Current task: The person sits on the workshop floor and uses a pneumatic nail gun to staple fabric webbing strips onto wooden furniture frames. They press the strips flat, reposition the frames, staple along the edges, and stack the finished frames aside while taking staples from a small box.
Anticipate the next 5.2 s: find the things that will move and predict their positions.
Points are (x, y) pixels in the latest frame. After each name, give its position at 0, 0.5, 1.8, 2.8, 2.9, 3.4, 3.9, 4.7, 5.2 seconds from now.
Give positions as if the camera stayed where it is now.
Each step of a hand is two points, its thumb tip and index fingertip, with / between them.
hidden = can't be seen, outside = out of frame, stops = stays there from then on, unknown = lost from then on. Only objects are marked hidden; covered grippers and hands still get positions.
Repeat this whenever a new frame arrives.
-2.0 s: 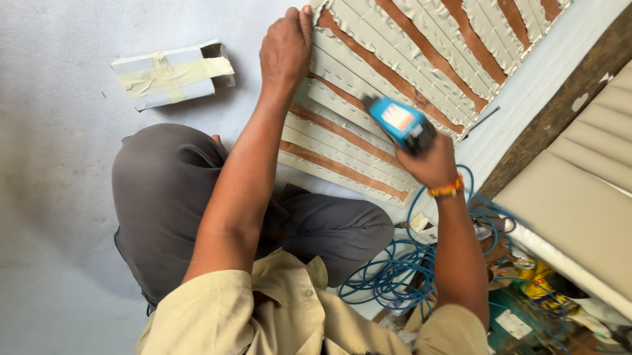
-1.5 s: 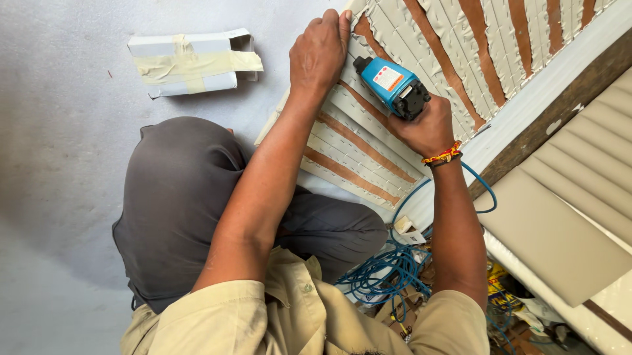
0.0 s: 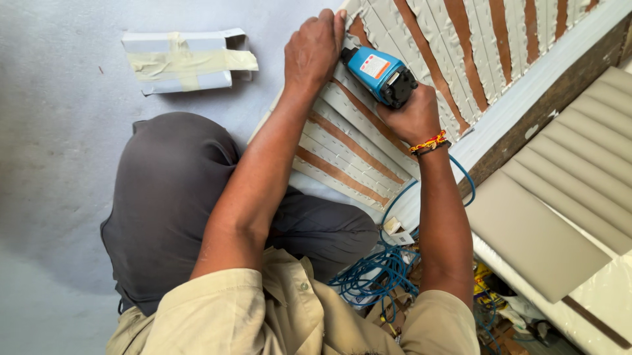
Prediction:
blue pneumatic staple gun: (379, 76) (427, 185) (427, 171) (419, 163) (419, 163) (424, 165) (422, 163) (411, 154) (424, 154)
right hand: (382, 106)/(389, 96) (424, 201)/(431, 192) (430, 181)/(436, 168) (420, 175)/(429, 163) (420, 175)/(429, 163) (424, 173)/(433, 160) (424, 173)/(431, 161) (409, 166)/(419, 154) (416, 167)/(424, 160)

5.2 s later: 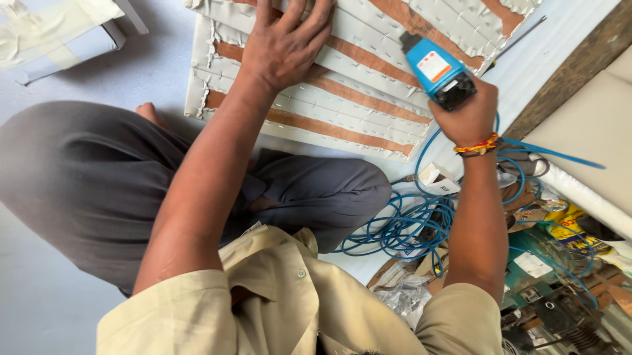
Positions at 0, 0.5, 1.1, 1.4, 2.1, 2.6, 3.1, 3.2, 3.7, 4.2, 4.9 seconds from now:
blue pneumatic staple gun: (438, 72) (401, 56) (405, 52) (376, 31) (370, 25) (420, 154) (412, 176) (412, 165) (359, 31) (349, 5) (392, 91)
left hand: (320, 59)/(319, 19) (316, 40)/(327, 7) (328, 49)/outside (320, 42)/outside (322, 41)/outside (325, 96)/(315, 27) outside outside outside outside outside
right hand: (428, 95)/(439, 82) (395, 79)/(407, 56) (400, 76)/(410, 53) (371, 55)/(383, 32) (369, 56)/(387, 16) (414, 171)/(434, 157) (403, 191)/(424, 181) (405, 181)/(425, 167) (361, 63)/(375, 41) (349, 39)/(365, 20) (392, 115)/(417, 81)

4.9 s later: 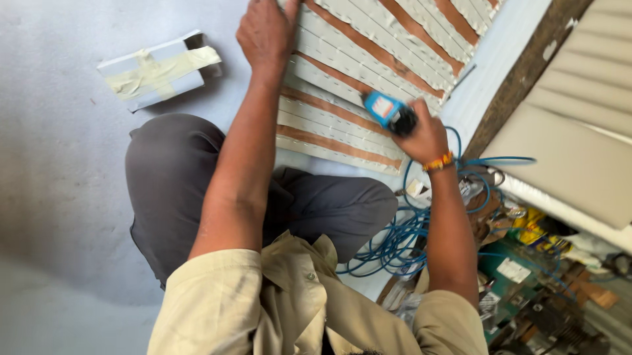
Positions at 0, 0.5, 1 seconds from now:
blue pneumatic staple gun: (390, 113) (396, 210) (377, 214)
left hand: outside/(272, 7) outside (379, 194)/(387, 179)
right hand: (392, 131)/(407, 105) (387, 222)/(403, 214) (363, 212)/(370, 212)

